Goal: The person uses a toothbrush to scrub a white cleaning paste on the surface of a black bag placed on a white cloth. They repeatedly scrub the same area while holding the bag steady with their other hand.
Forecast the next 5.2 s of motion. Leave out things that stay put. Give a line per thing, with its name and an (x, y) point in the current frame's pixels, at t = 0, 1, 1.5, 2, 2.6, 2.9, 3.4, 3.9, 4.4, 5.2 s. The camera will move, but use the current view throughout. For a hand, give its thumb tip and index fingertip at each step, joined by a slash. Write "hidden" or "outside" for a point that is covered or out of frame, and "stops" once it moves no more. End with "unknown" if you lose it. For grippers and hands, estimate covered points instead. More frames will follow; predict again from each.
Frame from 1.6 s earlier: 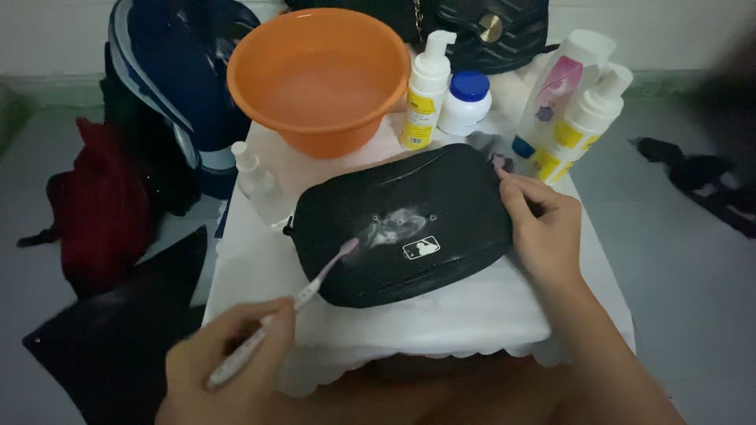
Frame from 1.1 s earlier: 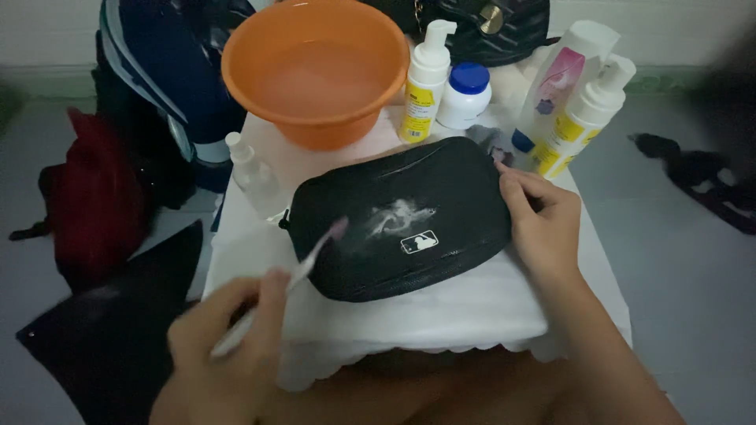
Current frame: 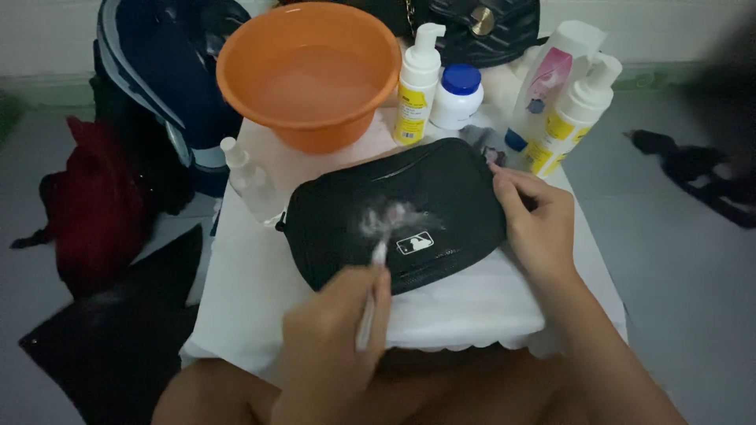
white and pink toothbrush: (377, 272) (407, 294) (397, 300) (363, 305) (347, 267) (368, 311) (344, 313) (326, 302) (310, 288) (341, 321)
left hand: (380, 286)/(373, 281) (408, 307)/(403, 297) (406, 310)/(404, 298) (365, 313)/(361, 306) (357, 285)/(353, 283) (379, 307)/(374, 295) (347, 323)/(346, 309) (348, 300)/(345, 288) (321, 301)/(320, 295) (349, 318)/(345, 305)

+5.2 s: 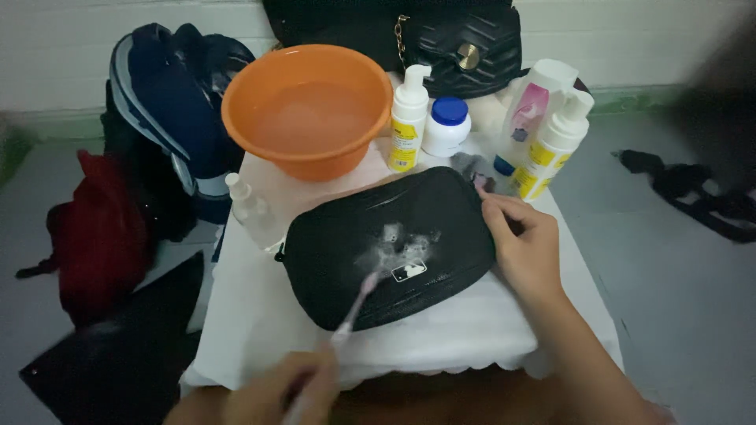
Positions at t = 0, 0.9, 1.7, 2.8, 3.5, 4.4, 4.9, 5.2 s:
white and pink toothbrush: (333, 346) (366, 331) (315, 350) (313, 333) (272, 315) (269, 329) (283, 351) (295, 328)
left hand: (341, 342)/(337, 329) (358, 350)/(353, 336) (294, 380)/(301, 366) (301, 330)/(296, 321) (270, 336)/(274, 325) (269, 351)/(269, 342) (263, 355)/(257, 363) (282, 370)/(282, 342)
right hand: (485, 205)/(480, 195) (484, 205)/(478, 197) (464, 209)/(480, 189) (469, 203)/(477, 203) (474, 206)/(483, 192) (478, 204)/(498, 186) (479, 211)/(490, 212) (481, 215)/(496, 202)

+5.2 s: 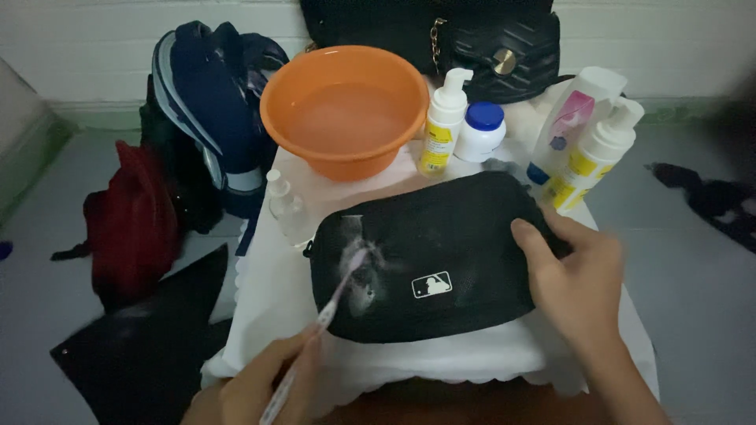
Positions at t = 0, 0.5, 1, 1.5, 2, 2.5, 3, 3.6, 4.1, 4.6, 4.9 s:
white and pink toothbrush: (317, 328) (316, 344) (337, 357) (352, 367) (400, 350) (420, 331) (443, 334) (437, 351) (417, 332) (403, 331) (469, 352)
left hand: (303, 370)/(304, 341) (309, 375)/(314, 357) unknown
right hand: (520, 228)/(535, 214) (524, 232)/(538, 221) (520, 238)/(531, 228) (511, 239)/(519, 231) (513, 235)/(522, 218) (524, 228)/(512, 252) (526, 229)/(514, 250) (533, 230)/(519, 227) (534, 233)/(518, 239) (530, 228)/(515, 229) (531, 232)/(519, 225)

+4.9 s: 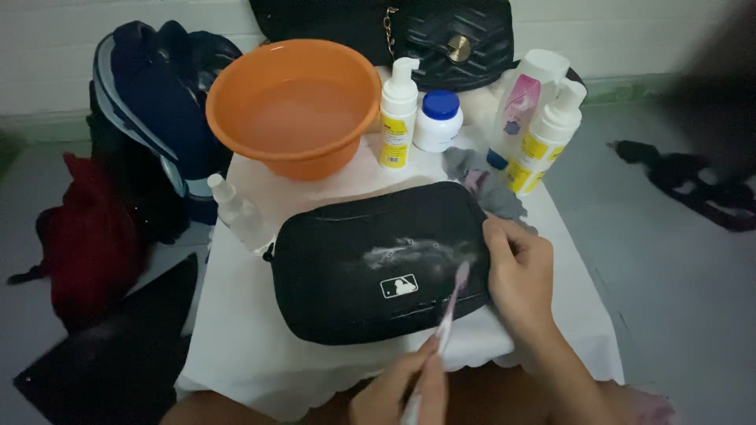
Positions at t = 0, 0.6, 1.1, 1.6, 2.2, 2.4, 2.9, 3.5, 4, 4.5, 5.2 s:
white and pink toothbrush: (437, 345) (371, 327) (389, 326) (375, 314) (411, 323) (357, 347) (361, 331) (396, 325) (408, 349) (363, 361) (354, 322)
left hand: (426, 360)/(425, 337) (383, 338)/(375, 321) (417, 318)/(411, 298) (391, 326)/(386, 307) (402, 330)/(400, 319) (354, 344)/(359, 329) (355, 325)/(360, 317) (383, 334)/(380, 322) (381, 357)/(378, 353) (352, 365)/(350, 361) (335, 335)/(332, 335)

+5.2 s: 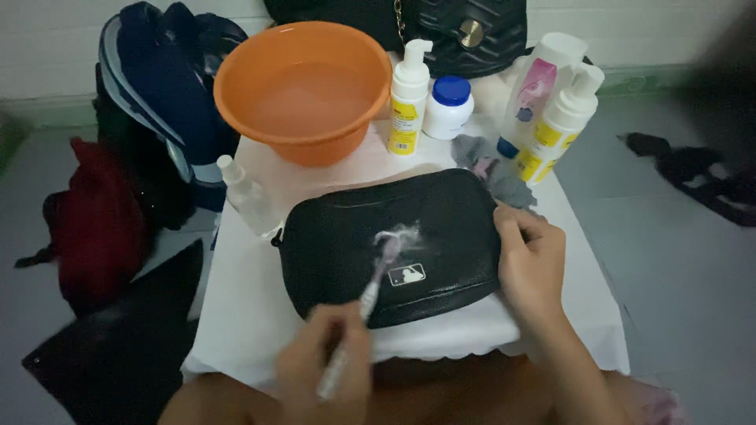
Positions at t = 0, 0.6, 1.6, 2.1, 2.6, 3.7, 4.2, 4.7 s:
white and pink toothbrush: (361, 311) (372, 343) (342, 355) (315, 332) (333, 317) (384, 326) (375, 336) (351, 348)
left hand: (342, 323)/(339, 323) (361, 357)/(357, 338) (323, 360)/(334, 364) (349, 331)/(344, 327) (341, 317)/(339, 321) (373, 333)/(368, 327) (361, 342)/(362, 336) (337, 355)/(335, 348)

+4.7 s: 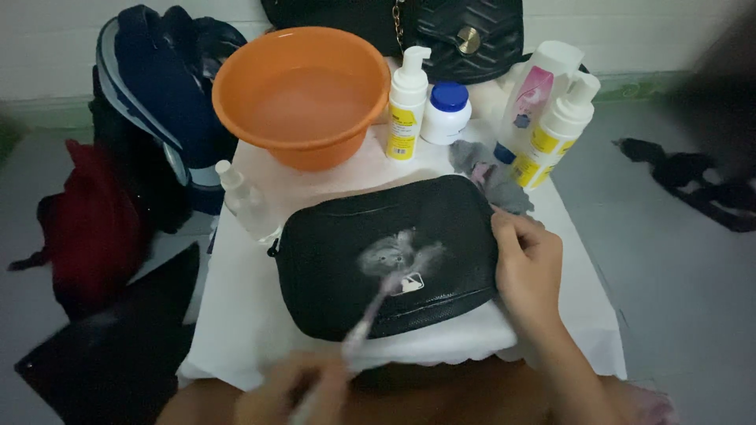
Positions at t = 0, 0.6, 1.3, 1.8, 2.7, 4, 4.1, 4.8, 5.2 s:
white and pink toothbrush: (348, 352) (299, 312) (332, 342) (329, 359) hidden (332, 319) (286, 341) (316, 313) (303, 317)
left hand: (334, 359)/(332, 352) (293, 335)/(289, 333) (322, 345)/(320, 349) (308, 358)/(304, 358) unknown

